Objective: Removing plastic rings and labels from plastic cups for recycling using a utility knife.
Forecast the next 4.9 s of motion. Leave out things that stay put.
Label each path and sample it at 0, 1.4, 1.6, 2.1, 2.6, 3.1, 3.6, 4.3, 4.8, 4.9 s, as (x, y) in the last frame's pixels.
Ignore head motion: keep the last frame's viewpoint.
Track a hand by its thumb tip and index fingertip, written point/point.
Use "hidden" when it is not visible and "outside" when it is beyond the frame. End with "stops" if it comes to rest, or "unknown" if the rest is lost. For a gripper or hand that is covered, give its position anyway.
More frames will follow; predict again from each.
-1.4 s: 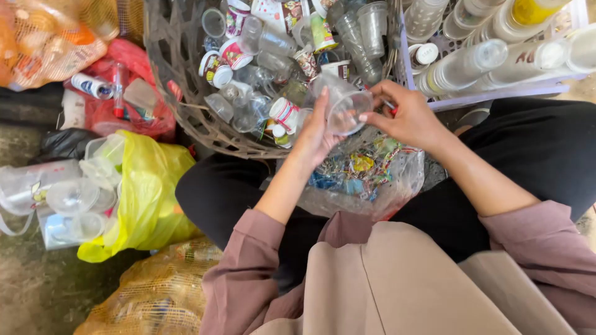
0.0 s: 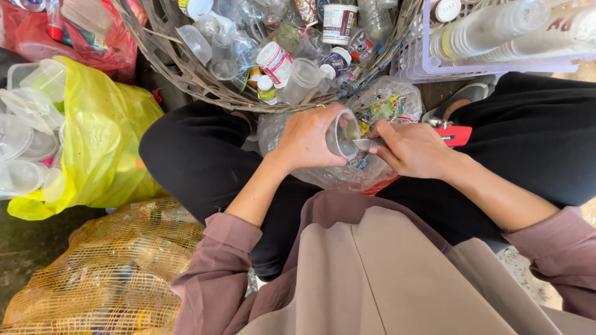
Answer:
clear plastic cup: (339, 134) (339, 152) (340, 153) (335, 156) (329, 168) (332, 170) (349, 134) (342, 149) (342, 155) (337, 156)
red utility knife: (438, 138) (437, 135) (436, 134) (439, 137) (437, 135) (437, 135) (380, 130) (439, 141) stops
left hand: (345, 161)/(349, 117) (339, 181)/(349, 149) (340, 181)/(351, 153) (335, 183)/(352, 161) (329, 175)/(354, 171) (332, 178)/(357, 174) (350, 122)/(358, 110) (347, 177)/(353, 144) (343, 181)/(353, 157) (340, 183)/(353, 160)
right hand: (374, 149)/(379, 137) (368, 159)/(378, 149) (371, 151)/(377, 139) (372, 157)/(379, 145) (372, 163)/(378, 151) (368, 159)/(374, 146) (376, 137)/(371, 127) (371, 157)/(379, 147) stops

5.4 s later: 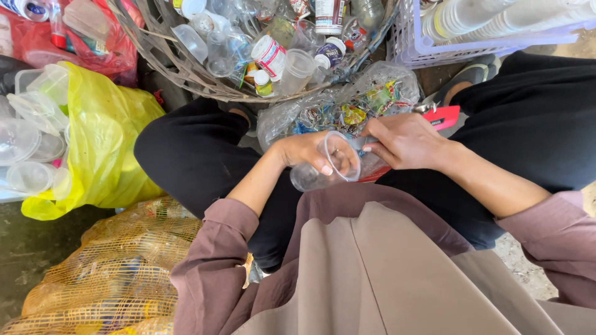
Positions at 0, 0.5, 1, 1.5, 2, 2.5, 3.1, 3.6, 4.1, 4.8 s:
clear plastic cup: (326, 163) (342, 124) (341, 127) (344, 127) (345, 130) (352, 136) (343, 122) (345, 123) (346, 127) (339, 118)
red utility knife: (432, 122) (382, 132) (372, 137) (374, 134) hidden hidden (372, 130) hidden hidden (371, 121)
left hand: (328, 174)/(353, 164) (365, 163)/(345, 100) (364, 151)/(340, 103) (368, 150)/(339, 102) (369, 155)/(345, 104) (371, 166)/(353, 115) (374, 146)/(339, 98) (367, 146)/(335, 102) (374, 153)/(346, 102) (368, 138)/(337, 96)
right hand: (367, 147)/(375, 135) (394, 126)/(374, 99) (376, 142)/(364, 101) (381, 129)/(360, 104) (377, 125)/(358, 111) (384, 121)/(364, 120) (375, 125)/(362, 96) (378, 115)/(362, 103) (378, 116)/(357, 103) (375, 124)/(361, 118)

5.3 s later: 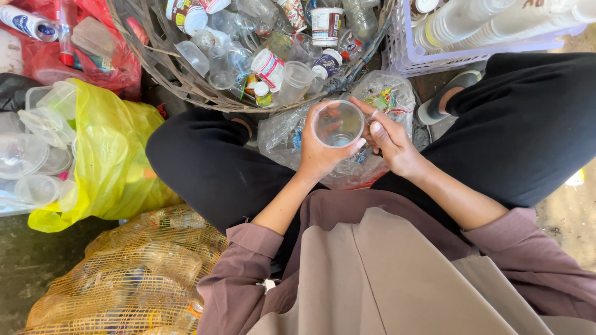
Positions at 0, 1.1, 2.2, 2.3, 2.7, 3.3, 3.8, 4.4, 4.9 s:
red utility knife: hidden hidden (366, 134) (364, 132) (365, 127) (371, 135) (375, 141) (368, 127) (386, 154)
left hand: (363, 145)/(335, 105) (363, 155)/(339, 105) (363, 144)/(337, 102) (361, 143)/(337, 102) (355, 136)/(334, 100) (364, 139)/(339, 100) (371, 148)/(347, 103) (369, 146)/(334, 99) (364, 143)/(331, 101)
right hand: (376, 122)/(355, 101) (374, 122)/(352, 106) (372, 127)/(354, 100) (370, 128)/(353, 101) (375, 120)/(352, 101) (370, 115)/(352, 101) (379, 111)/(356, 102) (372, 121)/(355, 91) (382, 108)/(361, 104)

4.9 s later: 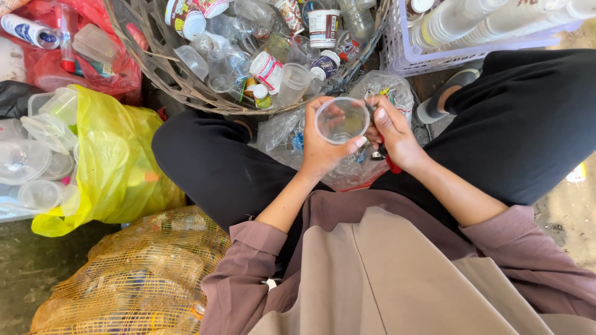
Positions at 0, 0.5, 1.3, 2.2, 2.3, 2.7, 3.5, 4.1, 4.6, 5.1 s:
clear plastic cup: (342, 121) (329, 118) (321, 121) (338, 128) (334, 122) (339, 129) (340, 128) (342, 129) (335, 120) (336, 120)
red utility knife: (386, 154) (361, 131) (355, 136) (371, 138) (365, 132) hidden hidden hidden hidden hidden
left hand: (364, 143)/(331, 102) (363, 143)/(322, 93) (352, 139)/(317, 98) (364, 149)/(338, 105) (358, 142)/(328, 101) (364, 151)/(339, 107) (367, 147)/(337, 106) (368, 151)/(342, 105) (361, 136)/(331, 98) (355, 135)/(329, 101)
right hand: (382, 108)/(361, 105) (367, 134)/(354, 107) (363, 134)/(350, 117) (374, 118)/(351, 106) (372, 124)/(351, 104) (370, 123)/(351, 110) (371, 121)/(357, 110) (371, 119)/(359, 113) (365, 129)/(356, 92) (373, 112)/(353, 97)

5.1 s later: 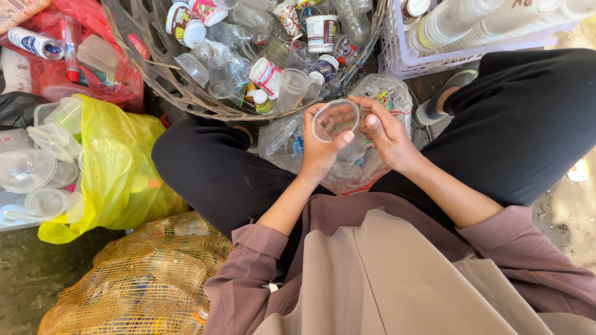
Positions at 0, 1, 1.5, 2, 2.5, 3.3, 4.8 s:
left hand: (354, 135)/(328, 103) (353, 130)/(327, 94) (357, 139)/(333, 95) (354, 139)/(330, 97) (352, 143)/(329, 101) (362, 145)/(335, 101) (361, 150)/(336, 103)
right hand: (372, 113)/(352, 98) (361, 126)/(352, 98) (369, 123)/(353, 96) (372, 120)/(353, 104) (372, 115)/(356, 112) (368, 127)/(356, 95) (369, 126)/(354, 104)

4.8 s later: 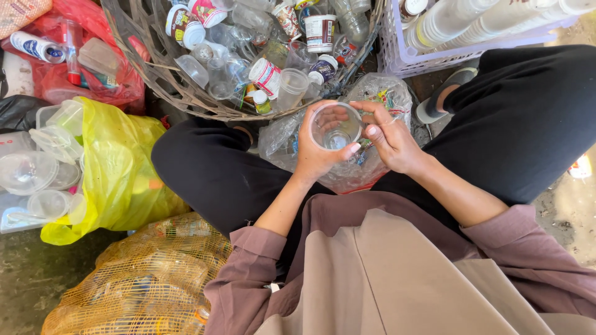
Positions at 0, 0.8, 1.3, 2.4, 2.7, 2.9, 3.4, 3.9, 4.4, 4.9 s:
clear plastic cup: (336, 128) (349, 146) (331, 175) (316, 172) (318, 173) (319, 171) (327, 171) (326, 149) (316, 112) (339, 94)
red utility knife: hidden (417, 130) (424, 122) (422, 137) (425, 131) (423, 136) (414, 137) (450, 140) (365, 123) (387, 113)
left hand: (360, 149)/(334, 102) (361, 173)/(356, 127) (331, 188)/(357, 171) (320, 165)/(346, 173) (322, 165)/(347, 176) (318, 164)/(345, 173) (316, 178)/(355, 170) (319, 155)/(349, 126) (305, 97)/(298, 86) (314, 96)/(326, 92)
right hand: (368, 125)/(353, 103) (351, 141)/(352, 108) (362, 151)/(345, 126) (368, 165)/(346, 145) (364, 162)/(345, 143) (367, 168)/(346, 144) (365, 167)/(342, 136) (367, 123)/(368, 105) (344, 138)/(349, 109) (365, 110)/(368, 73)

